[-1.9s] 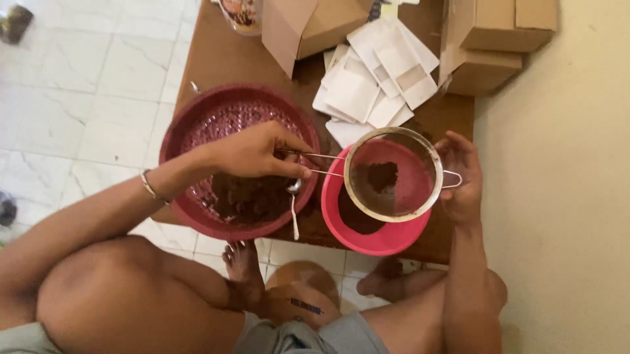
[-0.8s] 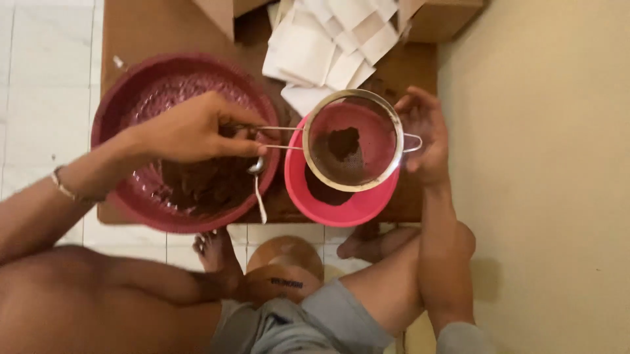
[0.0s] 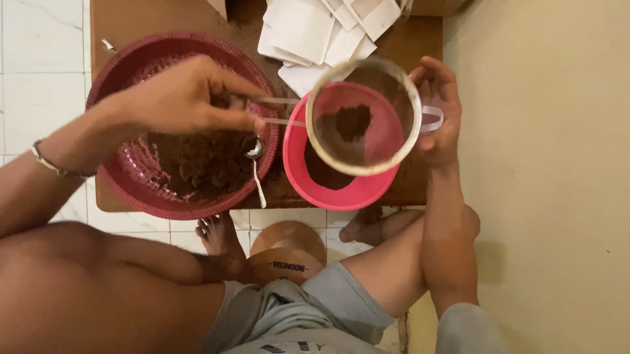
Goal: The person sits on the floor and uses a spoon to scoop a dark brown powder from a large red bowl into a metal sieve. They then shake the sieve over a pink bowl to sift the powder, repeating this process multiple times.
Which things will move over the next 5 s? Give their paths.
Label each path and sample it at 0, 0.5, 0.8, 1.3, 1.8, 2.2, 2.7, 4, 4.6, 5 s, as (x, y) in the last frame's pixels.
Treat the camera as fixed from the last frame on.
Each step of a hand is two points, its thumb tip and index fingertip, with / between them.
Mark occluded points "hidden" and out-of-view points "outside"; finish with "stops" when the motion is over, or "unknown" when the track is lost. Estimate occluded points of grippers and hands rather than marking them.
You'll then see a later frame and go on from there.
left hand: (257, 129)/(277, 115) (258, 128)/(274, 117) (258, 129)/(276, 120) (257, 125)/(272, 117) (261, 126)/(273, 121) (260, 123)/(276, 115) (255, 129)/(270, 122) (248, 133)/(266, 119) (252, 137)/(267, 121) (251, 135)/(269, 126)
right hand: (423, 152)/(426, 62) (432, 151)/(430, 61) (429, 152)/(431, 64) (432, 148)/(433, 64) (430, 148)/(432, 66) (428, 142)/(428, 65) (426, 138)/(426, 60) (428, 147)/(422, 61) (423, 144)/(423, 59) (419, 143)/(420, 62)

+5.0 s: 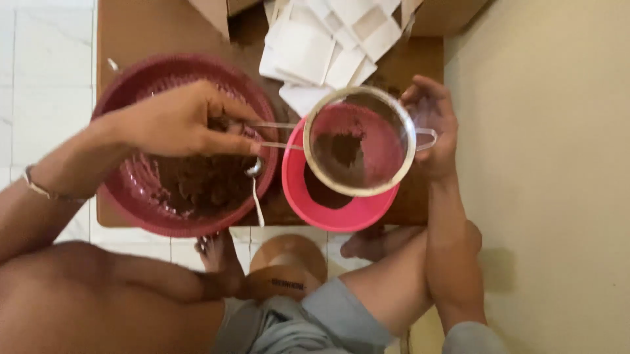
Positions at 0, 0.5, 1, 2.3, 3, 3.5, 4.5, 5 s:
metal mesh sieve: (358, 142) (357, 120) (362, 119) (356, 131) (361, 128) (364, 126) (362, 127) (364, 122)
left hand: (254, 151)/(272, 141) (250, 139)/(271, 129) (254, 141)/(272, 128) (247, 138)/(257, 130) (251, 136)/(269, 127) (252, 142)/(267, 132) (252, 138)/(269, 125) (250, 139)/(265, 128)

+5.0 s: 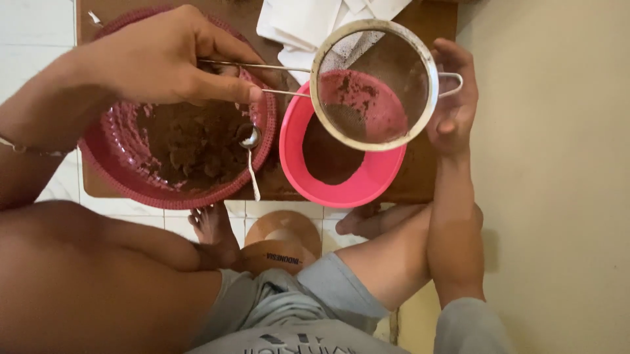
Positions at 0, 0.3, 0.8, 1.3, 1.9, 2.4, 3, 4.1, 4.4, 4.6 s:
metal mesh sieve: (373, 86) (373, 104) (300, 12) outside (93, 11) (85, 43) (107, 73) (97, 59) (101, 67) (91, 64)
metal spoon: (250, 161) (250, 161) (250, 161) (250, 161) (231, 137) (150, 112) (61, 110) outside outside (9, 74)
left hand: (246, 100)/(263, 90) (254, 106)/(271, 97) (174, 53)/(184, 40) (31, 52)/(49, 42) (19, 116)/(48, 113) (35, 119)/(57, 123) (91, 147)/(98, 140) (91, 144)/(100, 137) (91, 147)/(100, 139) (81, 145)/(91, 137)
right hand: (441, 130)/(440, 42) (446, 134)/(438, 44) (415, 125)/(410, 84) (266, 159)/(251, 165) (269, 142)/(265, 150) (243, 138)/(242, 136) (212, 139)/(209, 130) (162, 118)/(151, 102) (178, 116)/(165, 99) (209, 137)/(199, 113)

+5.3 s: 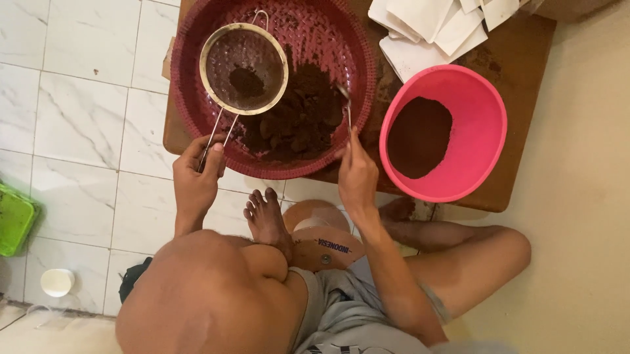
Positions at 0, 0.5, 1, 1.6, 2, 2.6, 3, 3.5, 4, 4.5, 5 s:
metal mesh sieve: (243, 69) (250, 69) (244, 70) (249, 70) (245, 70) (246, 68) (230, 67) (240, 62) (249, 39) (233, 39) (231, 36)
metal spoon: (349, 111) (341, 121) (323, 146) (337, 110) (327, 126) (318, 158) (320, 156) (320, 138) (329, 139) stops
left hand: (218, 147)/(225, 139) (222, 147)/(229, 137) (220, 149)/(227, 139) (221, 147)/(227, 138) (217, 146)/(224, 137) (219, 148)/(225, 139) (209, 151)/(215, 140) (206, 146)/(214, 136) (209, 135)/(217, 124) (206, 137)/(213, 126) (190, 131)/(196, 119)
right hand: (349, 147)/(352, 125) (345, 150)/(345, 129) (327, 171)/(331, 166) (356, 142)/(350, 125) (359, 160)/(347, 144) (351, 170)/(343, 164) (352, 164)/(343, 160) (335, 161)/(335, 141) (263, 189)/(257, 191) (257, 175)/(253, 177) (216, 230)/(217, 215)

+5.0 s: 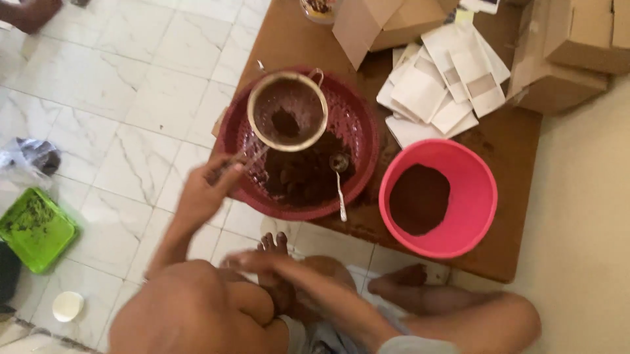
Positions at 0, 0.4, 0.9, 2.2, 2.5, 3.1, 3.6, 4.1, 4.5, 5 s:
metal mesh sieve: (287, 111) (355, 102) (452, 171) (465, 193) (466, 195) (480, 203) (478, 201) (478, 189) (473, 201) (469, 191)
left hand: (241, 168)/(247, 162) (286, 153)/(290, 140) (357, 182)/(367, 170) (403, 182)/(391, 163) (408, 193)/(389, 159) (421, 192)/(401, 160) (421, 184)/(402, 156) (424, 186)/(399, 154) (416, 183)/(401, 154) (413, 180)/(395, 148)
right hand: (229, 268)/(232, 257) (362, 254)/(356, 227) (518, 189)/(514, 162) (520, 225)/(515, 184) (523, 226)/(517, 184) (513, 216)/(520, 183) (516, 224)/(525, 183) (528, 241)/(523, 180) (529, 242)/(521, 182) (526, 242)/(513, 181)

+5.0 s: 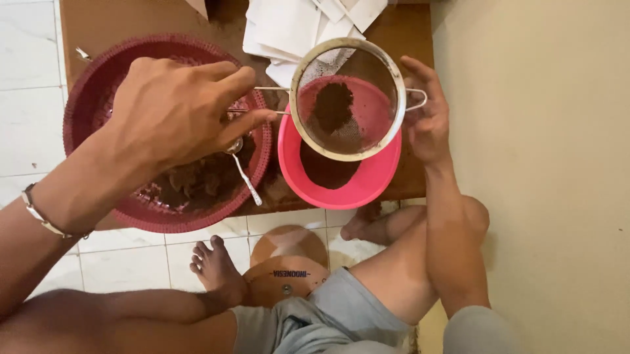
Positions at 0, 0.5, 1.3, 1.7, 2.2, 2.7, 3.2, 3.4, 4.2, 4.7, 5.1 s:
metal mesh sieve: (348, 99) (343, 90) (342, 103) (343, 111) (344, 108) (346, 99) (343, 97) (345, 103) (341, 113) (340, 112) (342, 98)
left hand: (278, 118)/(241, 87) (276, 114)/(237, 85) (272, 109)/(234, 82) (270, 115)/(231, 93) (270, 121)/(224, 104) (270, 122)/(229, 103) (266, 117)/(225, 103) (270, 121)/(231, 110) stops
right hand: (428, 129)/(405, 58) (422, 133)/(405, 58) (412, 116)/(402, 50) (413, 130)/(402, 54) (414, 127)/(397, 54) (412, 128)/(396, 58) (402, 117)/(398, 58) (417, 128)/(397, 57) (416, 127)/(394, 55) (415, 124)/(394, 53) (417, 130)/(395, 57)

